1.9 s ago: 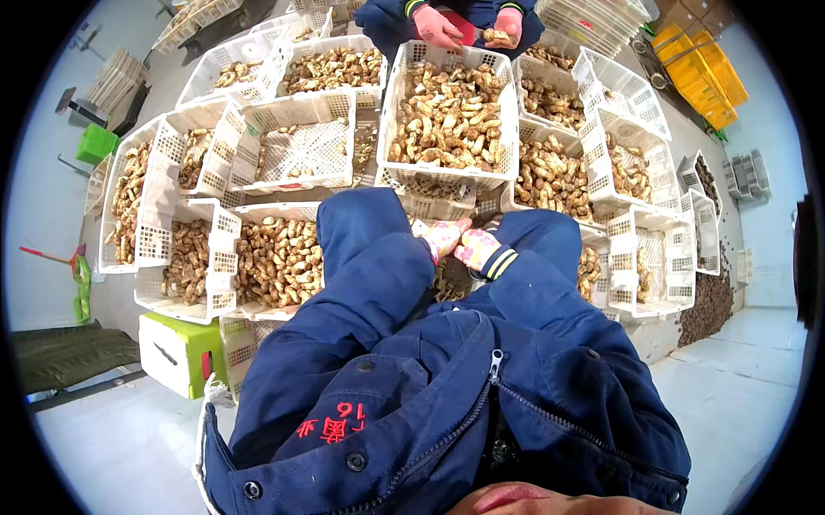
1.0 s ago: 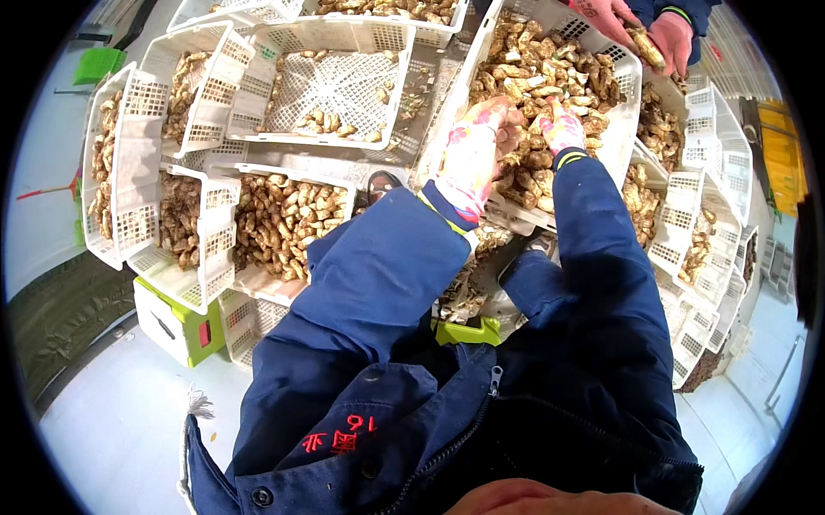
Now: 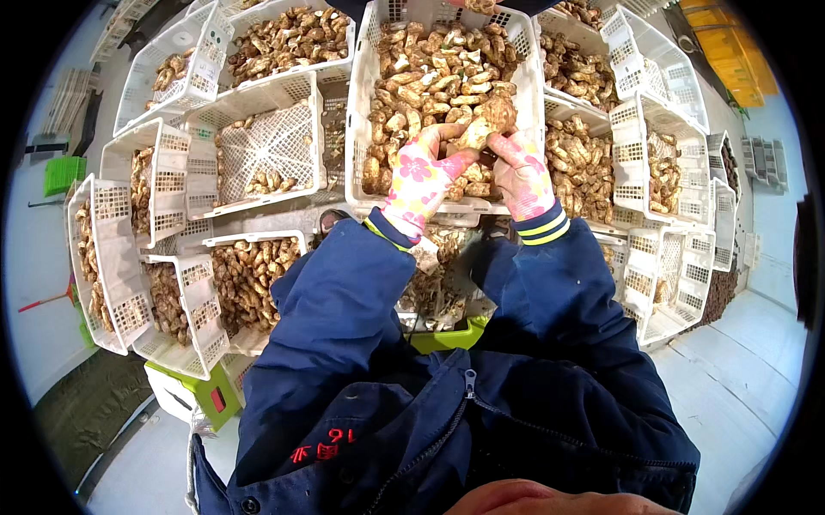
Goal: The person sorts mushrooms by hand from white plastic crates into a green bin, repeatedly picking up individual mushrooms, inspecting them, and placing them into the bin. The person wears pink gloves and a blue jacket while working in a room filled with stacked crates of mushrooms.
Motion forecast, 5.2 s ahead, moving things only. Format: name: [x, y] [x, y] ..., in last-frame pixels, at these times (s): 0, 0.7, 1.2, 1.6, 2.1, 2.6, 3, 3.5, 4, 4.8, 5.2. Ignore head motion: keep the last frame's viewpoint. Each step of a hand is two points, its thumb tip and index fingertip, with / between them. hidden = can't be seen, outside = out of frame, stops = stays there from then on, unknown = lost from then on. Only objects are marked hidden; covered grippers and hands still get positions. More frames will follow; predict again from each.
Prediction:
large thick mushroom with brown cap: [485, 125] [448, 115] [308, 99] [289, 127] [303, 119] [330, 103] [380, 210] [260, 387] [296, 387] [293, 385] hidden
left hand: [471, 154]/[463, 132] [438, 135]/[449, 134] [285, 111]/[313, 94] [286, 117]/[294, 109] [326, 115]/[325, 107] [351, 111]/[358, 90] [368, 200]/[421, 151] [252, 387]/[254, 380] [296, 388]/[300, 384] [305, 389]/[310, 385] [224, 335]/[233, 318]
right hand: [496, 139]/[489, 125] [530, 124]/[522, 88] [511, 136]/[512, 121] [439, 131]/[435, 113] [418, 167]/[414, 152] [445, 137]/[445, 136] [458, 173]/[449, 150] [454, 269]/[452, 262] [464, 257]/[466, 249] [464, 262]/[466, 253] [449, 269]/[449, 262]

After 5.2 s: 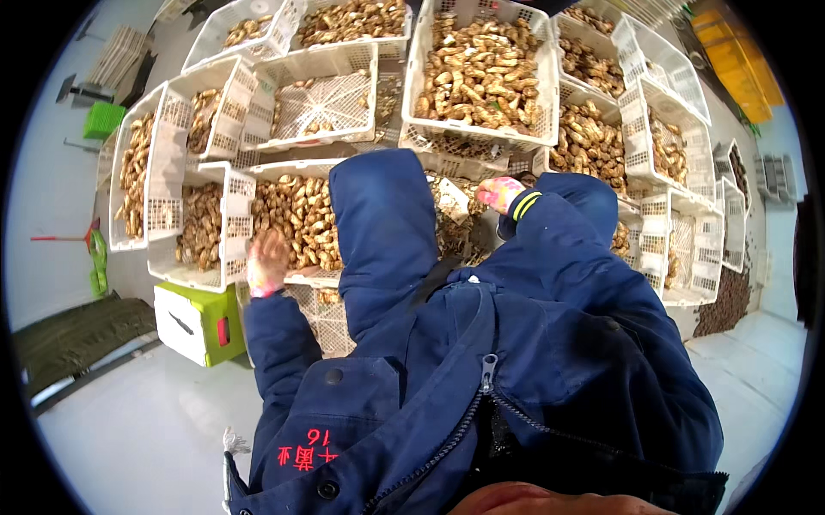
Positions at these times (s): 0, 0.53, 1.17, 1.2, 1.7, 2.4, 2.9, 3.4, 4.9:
white-stemmed mushroom: hidden hidden hidden hidden [520, 81] [509, 78] [513, 81] [516, 77] [499, 71]
left hand: [257, 239]/[268, 231] [435, 44]/[446, 43] [429, 47]/[438, 48] [432, 48]/[441, 50] [488, 74]/[496, 79] [504, 87]/[506, 88] [503, 88]/[507, 96] [505, 86]/[511, 88] [495, 74]/[502, 69]
right hand: [481, 195]/[480, 194] [524, 118]/[522, 111] [493, 123]/[498, 113] [492, 122]/[497, 111] [537, 81]/[525, 62] [515, 78]/[509, 75] [527, 70]/[516, 63] [535, 66]/[527, 56] [531, 65]/[517, 72]

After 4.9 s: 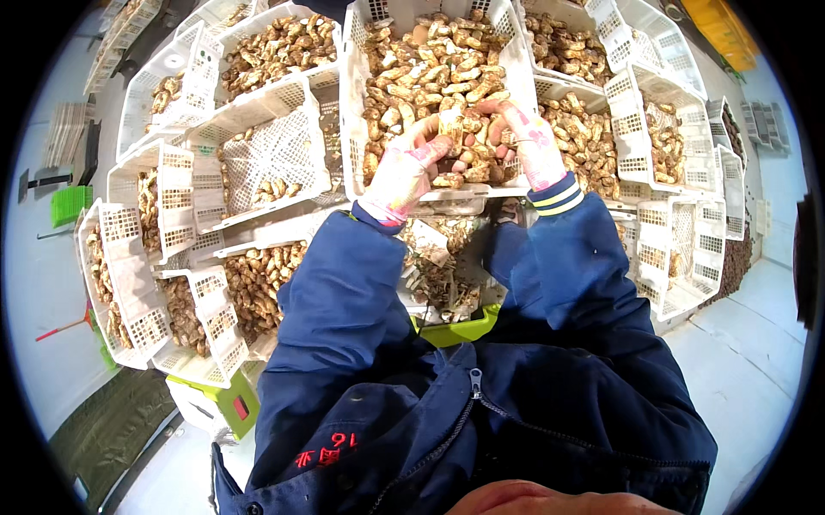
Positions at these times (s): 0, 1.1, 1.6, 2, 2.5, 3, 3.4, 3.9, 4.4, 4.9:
white-stemmed mushroom: [454, 126] [263, 211] [276, 224] [236, 252] hidden hidden hidden hidden hidden hidden
tan mushroom with brown cap: hidden hidden hidden hidden hidden hidden hidden [448, 120] [467, 125] [472, 121]
left hand: [448, 139]/[457, 119] [265, 204]/[277, 196] [282, 216]/[286, 214] [235, 246]/[237, 245] [250, 172]/[264, 149] [371, 104]/[385, 95] [359, 111]/[375, 99] [433, 128]/[442, 128] [461, 154]/[458, 126] [448, 130]/[467, 145]
right hand: [498, 109]/[478, 116] [431, 183]/[428, 187] [364, 103]/[368, 75] [450, 261]/[449, 250] [450, 244]/[451, 233] [442, 242]/[443, 227] [476, 127]/[477, 105] [466, 125]/[451, 103] [478, 117]/[464, 109] [487, 119]/[466, 103]

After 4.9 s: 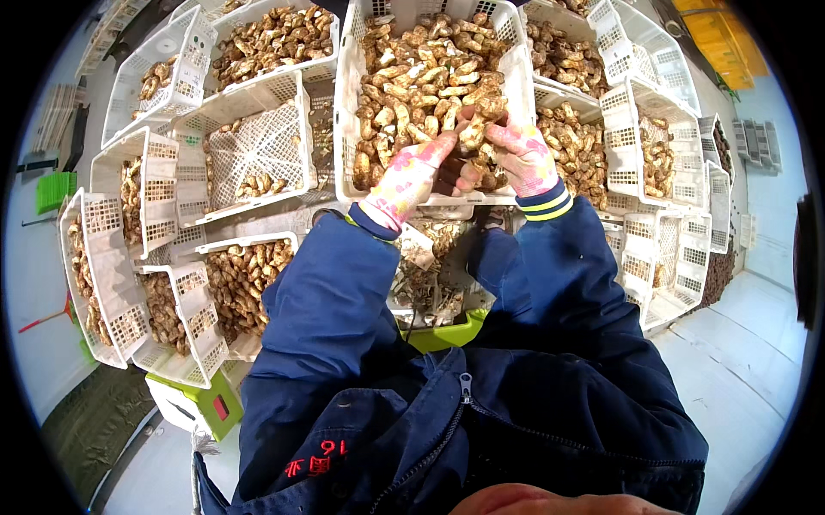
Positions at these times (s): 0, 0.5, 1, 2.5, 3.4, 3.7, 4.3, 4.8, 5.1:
tan mushroom with brown cap: [476, 127] [460, 131] [462, 131] [387, 149] [380, 143] [389, 144] [406, 150] [413, 141] [398, 140]
long brown mushroom: hidden hidden hidden [408, 137] [396, 132] [404, 133] [422, 134] [436, 135] [296, 151]
slender pale mushroom: hidden hidden hidden hidden hidden [471, 132] [468, 121] [459, 127] [445, 133]
left hand: [449, 134]/[466, 151] [454, 151]/[448, 149] [463, 154]/[459, 136] [383, 117]/[403, 103] [378, 121]/[390, 109] [384, 123]/[397, 114] [403, 116]/[429, 106] [373, 105]/[428, 95] [418, 160]/[438, 143]
right hand: [491, 126]/[471, 109] [484, 121]/[480, 92] [488, 128]/[473, 100] [487, 98]/[487, 91] [478, 155]/[491, 150] [473, 139]/[472, 125] [477, 124]/[474, 94] [477, 128]/[471, 97] [459, 134]/[451, 107]

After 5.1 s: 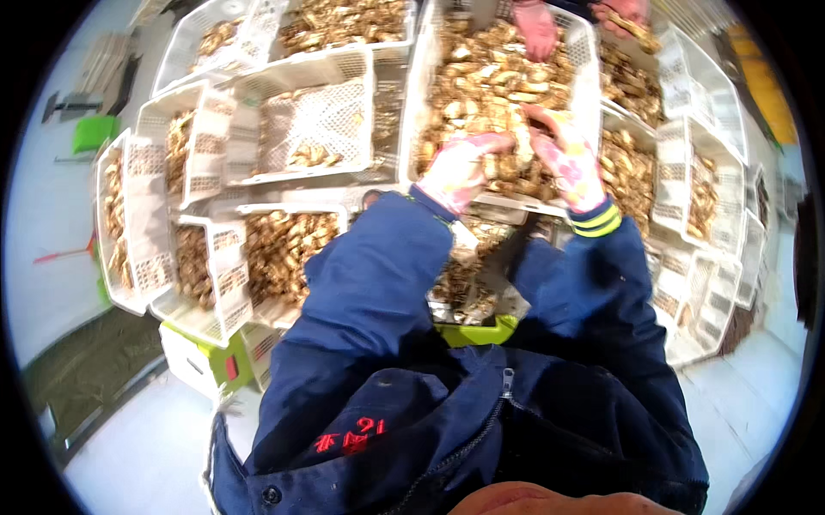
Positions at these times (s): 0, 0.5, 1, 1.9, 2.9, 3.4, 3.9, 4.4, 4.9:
tan mushroom with brown cap: [474, 133] [451, 126] [426, 119] [483, 132] [489, 140] [504, 134] [518, 124] [549, 127] [531, 131]
long brown mushroom: [369, 125] [215, 144] [444, 107] [526, 118] [610, 118] [707, 142] hidden hidden hidden
left hand: [488, 156]/[510, 144] [194, 136]/[201, 128] [415, 86]/[442, 79] [482, 111]/[494, 103] [498, 128]/[488, 103] [509, 137]/[512, 109] [507, 149]/[511, 101] [522, 134]/[535, 149] [538, 150]/[539, 130]
right hand: [533, 139]/[528, 112] [526, 133]/[516, 110] [526, 129]/[517, 109] [546, 142]/[529, 113] [619, 118]/[612, 109] [726, 130]/[718, 127] [520, 136]/[519, 125] [559, 138]/[545, 114] [546, 139]/[542, 106]

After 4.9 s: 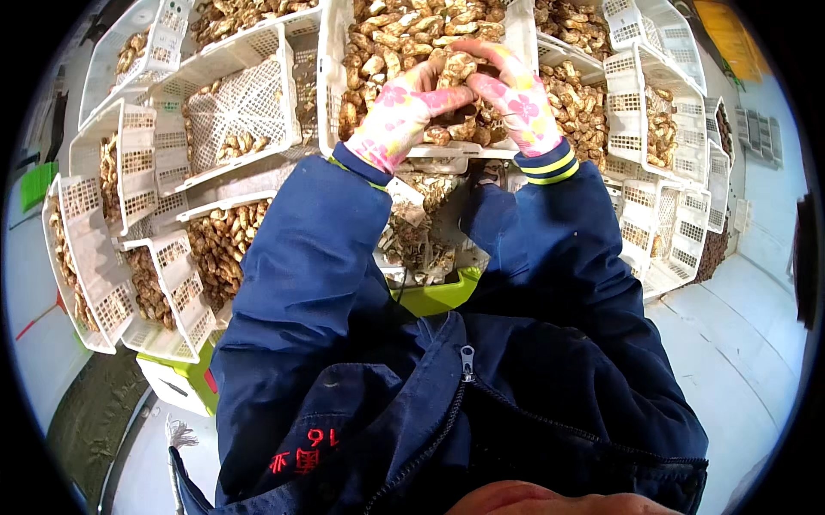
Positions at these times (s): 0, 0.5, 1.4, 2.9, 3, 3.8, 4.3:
tan mushroom with brown cap: [454, 72] [340, 46] [418, 73] [258, 343] [264, 342] [410, 281] [382, 108]
large mushroom with long pale stem: hidden hidden [470, 71] [465, 196] [467, 193] [498, 266] [499, 106]
left hand: [464, 91]/[464, 70] [370, 48]/[377, 43] [445, 86]/[451, 69] [248, 338]/[249, 336] [257, 338]/[258, 339] [453, 301]/[461, 254] [388, 78]/[395, 75]
right hand: [472, 77]/[463, 42] [461, 117]/[478, 106] [490, 83]/[471, 52] [486, 224]/[458, 178] [498, 225]/[473, 180] [548, 289]/[519, 187] [517, 107]/[491, 77]

